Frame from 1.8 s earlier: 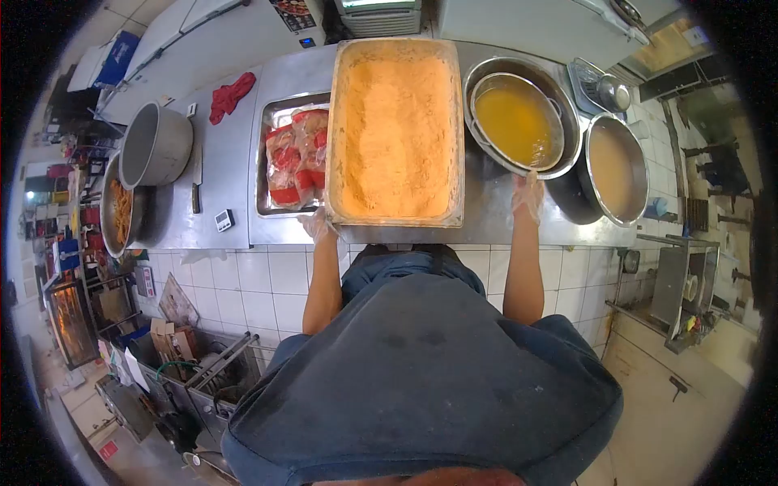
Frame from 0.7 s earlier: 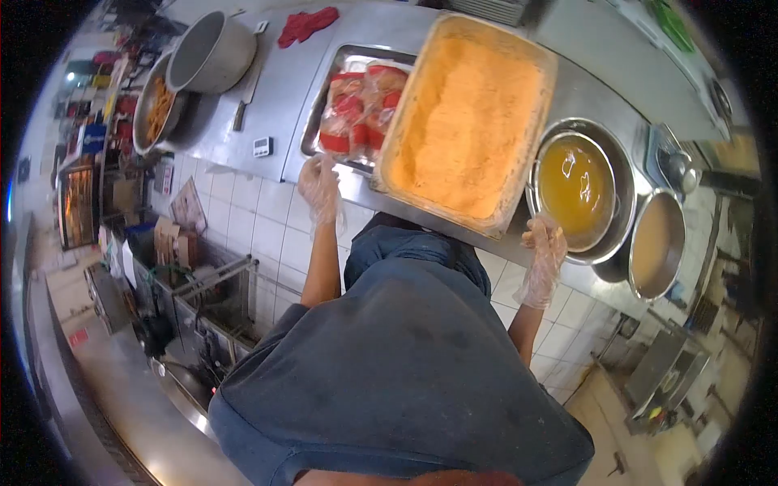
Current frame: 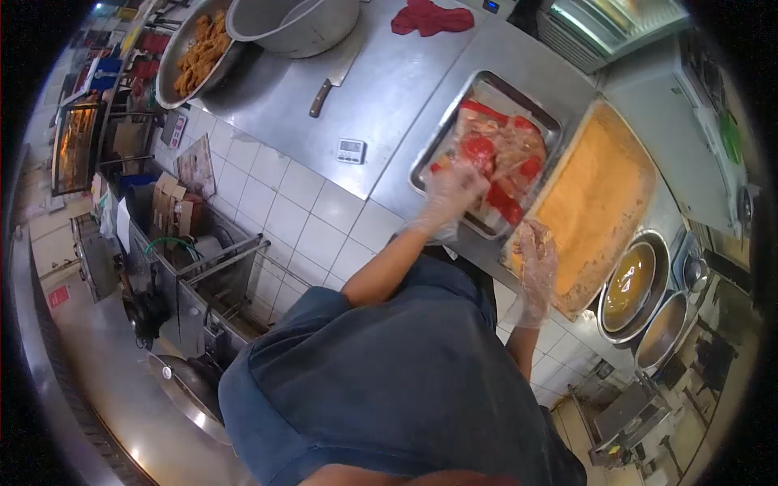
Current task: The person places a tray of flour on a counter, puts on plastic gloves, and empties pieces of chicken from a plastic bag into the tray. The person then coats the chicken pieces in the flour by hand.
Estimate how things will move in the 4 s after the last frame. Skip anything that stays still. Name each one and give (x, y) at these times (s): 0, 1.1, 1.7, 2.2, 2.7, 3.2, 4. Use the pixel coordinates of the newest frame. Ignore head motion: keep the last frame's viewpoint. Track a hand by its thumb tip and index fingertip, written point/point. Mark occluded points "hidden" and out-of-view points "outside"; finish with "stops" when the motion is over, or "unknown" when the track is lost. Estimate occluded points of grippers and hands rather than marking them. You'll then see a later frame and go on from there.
kitchen knife: (338, 69) (573, 210) (620, 335) (619, 326) (622, 315) (621, 296) hidden
clear and red plastic chicken bag: (517, 168) (517, 168) (529, 180) (544, 196) (569, 207) (566, 200) (491, 181)
clear and red plastic chicken bag: (474, 146) (547, 273) stops
left hand: (478, 180)/(469, 170) (525, 274)/(530, 261) (497, 213)/(500, 210) (559, 179)/(563, 175) (586, 172)/(588, 172) (581, 179)/(578, 183) (475, 187)/(474, 163)
right hand: (529, 231)/(528, 222) (548, 255)/(550, 241) (597, 344)/(598, 339) (593, 338)/(601, 334) (599, 332)/(605, 327) (604, 317)/(611, 310) (581, 273)/(595, 261)

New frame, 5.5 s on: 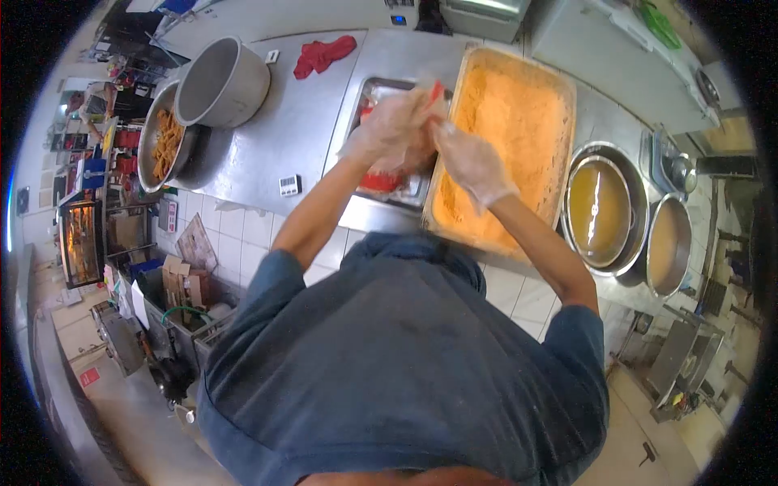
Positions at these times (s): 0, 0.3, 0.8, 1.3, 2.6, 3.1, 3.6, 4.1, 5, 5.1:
kitchen knife: hidden (466, 51) (394, 66) hidden hidden hidden hidden hidden hidden hidden
clear and red plastic chicken bag: (416, 131) (404, 132) (381, 139) (388, 155) (379, 149) (385, 164) (390, 166) (394, 166) (386, 169) (383, 169)
brownish raw chicken piece: hidden hidden hidden hidden hidden (402, 146) (463, 149) (457, 173) stops
pale raw chicken piece: hidden hidden hidden hidden hidden hidden (492, 121) (515, 163) (505, 138) (505, 138)
left hand: (437, 98)/(444, 108) (400, 120)/(400, 112) (356, 119)/(366, 112) (364, 126)/(376, 129) (364, 140)/(362, 133) (370, 139)/(354, 120) (342, 120)/(368, 129) (362, 125)/(363, 123) (371, 129)/(384, 146) (366, 128)/(379, 142)
right hand: (449, 151)/(436, 132) (478, 71)/(472, 55) (412, 67)/(411, 62) (406, 151)/(390, 145) (400, 190)/(381, 175) (401, 158)/(388, 147) (472, 133)/(470, 118) (523, 163)/(526, 153) (409, 159)/(411, 153) (410, 164)/(409, 157)

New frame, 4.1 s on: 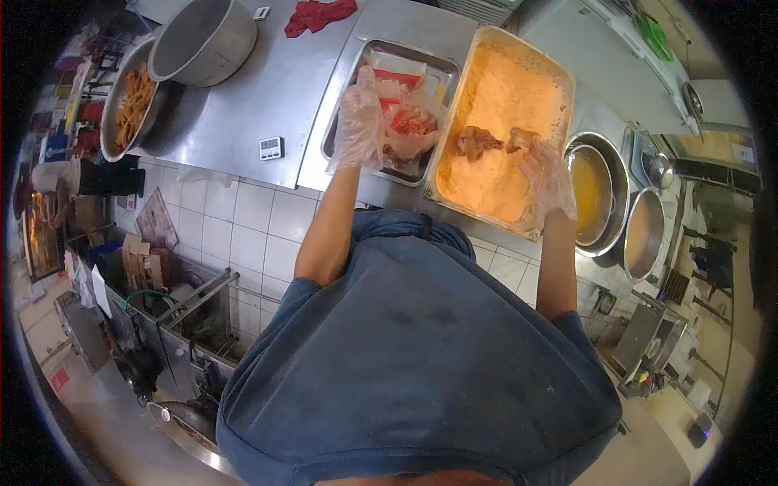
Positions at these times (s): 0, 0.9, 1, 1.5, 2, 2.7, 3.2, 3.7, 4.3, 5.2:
clear and red plastic chicken bag: (407, 126) (398, 129) (395, 129) (401, 130) (405, 130) (406, 130) (402, 126) (406, 132) (404, 134) (393, 134)
pale raw chicken piece: (521, 140) (518, 113) stops
handful of red raw chicken: hidden hidden hidden (469, 104) (498, 114) stops
red raw chicken piece: hidden hidden hidden hidden hidden hidden hidden (512, 102) (487, 115) (487, 115)
left hand: (381, 78)/(375, 79) (389, 84)/(397, 105) (384, 83)/(392, 101) (363, 82)/(381, 102) (373, 84)/(384, 94) (393, 93)/(401, 108) (382, 83)/(395, 96) (376, 80)/(390, 94) (397, 89)/(403, 113) (371, 85)/(383, 99)
right hand: (536, 140)/(536, 131) (405, 126)/(405, 120) (407, 131)/(404, 123) (457, 124)/(448, 111) (499, 104)/(500, 88) (401, 142)/(404, 138) (414, 137)/(401, 128) (510, 116)/(506, 104) (413, 141)/(413, 132) (411, 142)/(410, 130)

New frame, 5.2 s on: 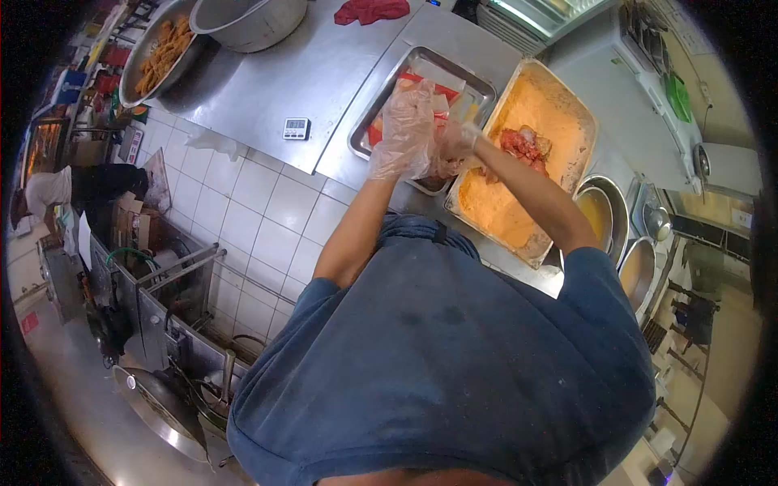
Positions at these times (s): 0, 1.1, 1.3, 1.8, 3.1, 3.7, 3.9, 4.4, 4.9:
clear and red plastic chicken bag: (436, 141) (450, 136) (446, 141) (443, 142) (456, 104) (453, 99) (447, 126) (444, 92) (427, 87)
clear and red plastic chicken bag: (411, 97) (411, 97) (411, 97) (411, 97) (413, 113) (409, 116) (417, 109) (425, 120) (430, 126)
left hand: (428, 89)/(432, 105) (448, 85)/(459, 113) (454, 95)/(452, 118) (445, 98)/(442, 120) (415, 76)/(405, 69) (425, 79)/(430, 76) (425, 74)/(429, 75) (405, 104)/(415, 100) (408, 110)/(423, 96)
right hand: (440, 153)/(441, 141) (532, 150)/(534, 134) (448, 149)/(445, 130) (432, 162)/(430, 154) (467, 98)/(468, 86) (467, 96)/(474, 83) (467, 101)/(468, 99) (475, 87)/(474, 86) (420, 88)/(427, 71)

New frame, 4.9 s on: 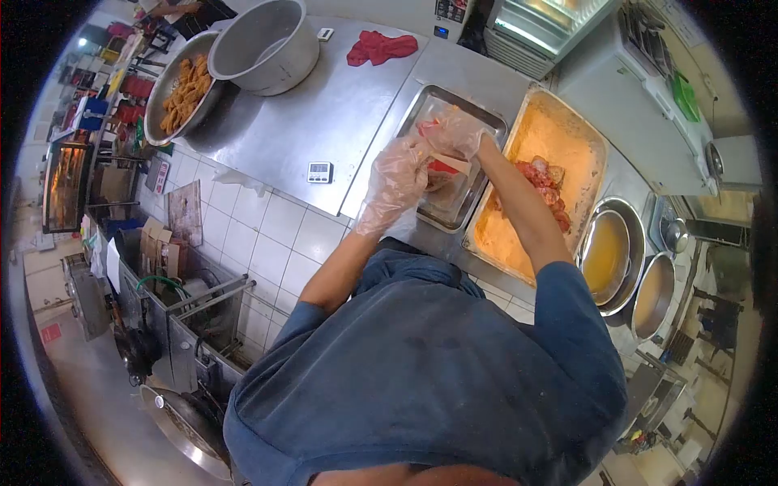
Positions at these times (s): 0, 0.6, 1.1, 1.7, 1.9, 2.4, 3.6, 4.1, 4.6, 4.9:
kitchen knife: hidden hidden (482, 105) (486, 68) (510, 57) (489, 215) (461, 85) (472, 90) stops
clear and red plastic chicken bag: (440, 177) (426, 154) (430, 134) (426, 118) (425, 135) (435, 156) (423, 149) (432, 154) (435, 185) (407, 172)
left hand: (420, 162)/(432, 148) (421, 149)/(423, 147) (438, 142)/(425, 129) (426, 117)/(436, 107) (422, 117)/(421, 117) (434, 122)/(432, 126) (420, 127)/(422, 121) (437, 134)/(447, 133) (431, 143)/(441, 155) (360, 117)/(380, 126)
right hand: (432, 133)/(438, 114) (493, 103)/(493, 101) (490, 108)/(488, 102) (485, 75)/(487, 66) (509, 75)/(511, 65) (506, 254)/(506, 233) (475, 91)/(478, 86) (486, 104)/(490, 104) (448, 192)/(439, 179) (443, 201)/(441, 190)

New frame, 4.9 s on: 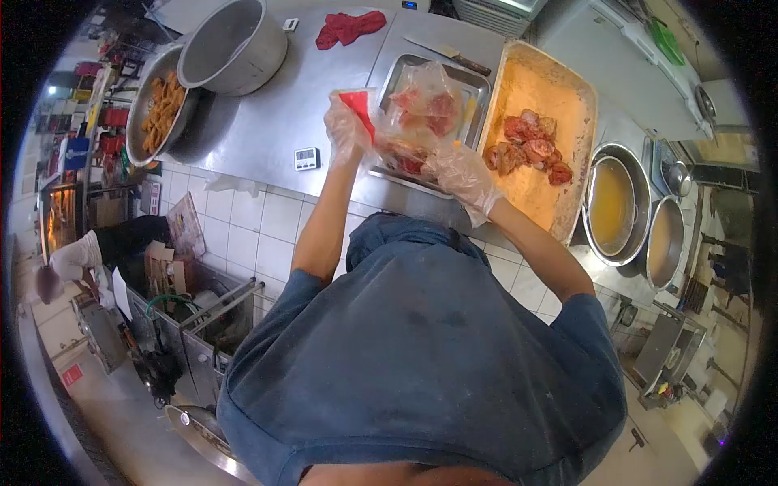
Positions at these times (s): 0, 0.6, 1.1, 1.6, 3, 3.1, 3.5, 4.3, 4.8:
clear and red plastic chicken bag: (391, 140) (413, 133) (415, 136) (414, 138) (426, 132) (427, 133) (425, 134) (430, 136) (422, 133)
handful of pale raw chicken: hidden hidden hidden (440, 145) (528, 129) (525, 126) (511, 122) (514, 115) (514, 115)
left hand: (335, 94)/(357, 100) (395, 74)/(412, 102) (393, 75)/(407, 98) (385, 68)/(406, 91) (397, 69)/(417, 91) (398, 67)/(417, 95) (396, 73)/(413, 92) (419, 89)/(431, 102) (401, 73)/(421, 91)
right hand: (434, 164)/(430, 153) (419, 147)/(417, 134) (420, 152)/(419, 148) (434, 163)/(423, 154) (555, 143)/(546, 142) (559, 142)/(550, 137) (584, 135)/(569, 134) (408, 149)/(406, 154) (438, 144)/(438, 132)

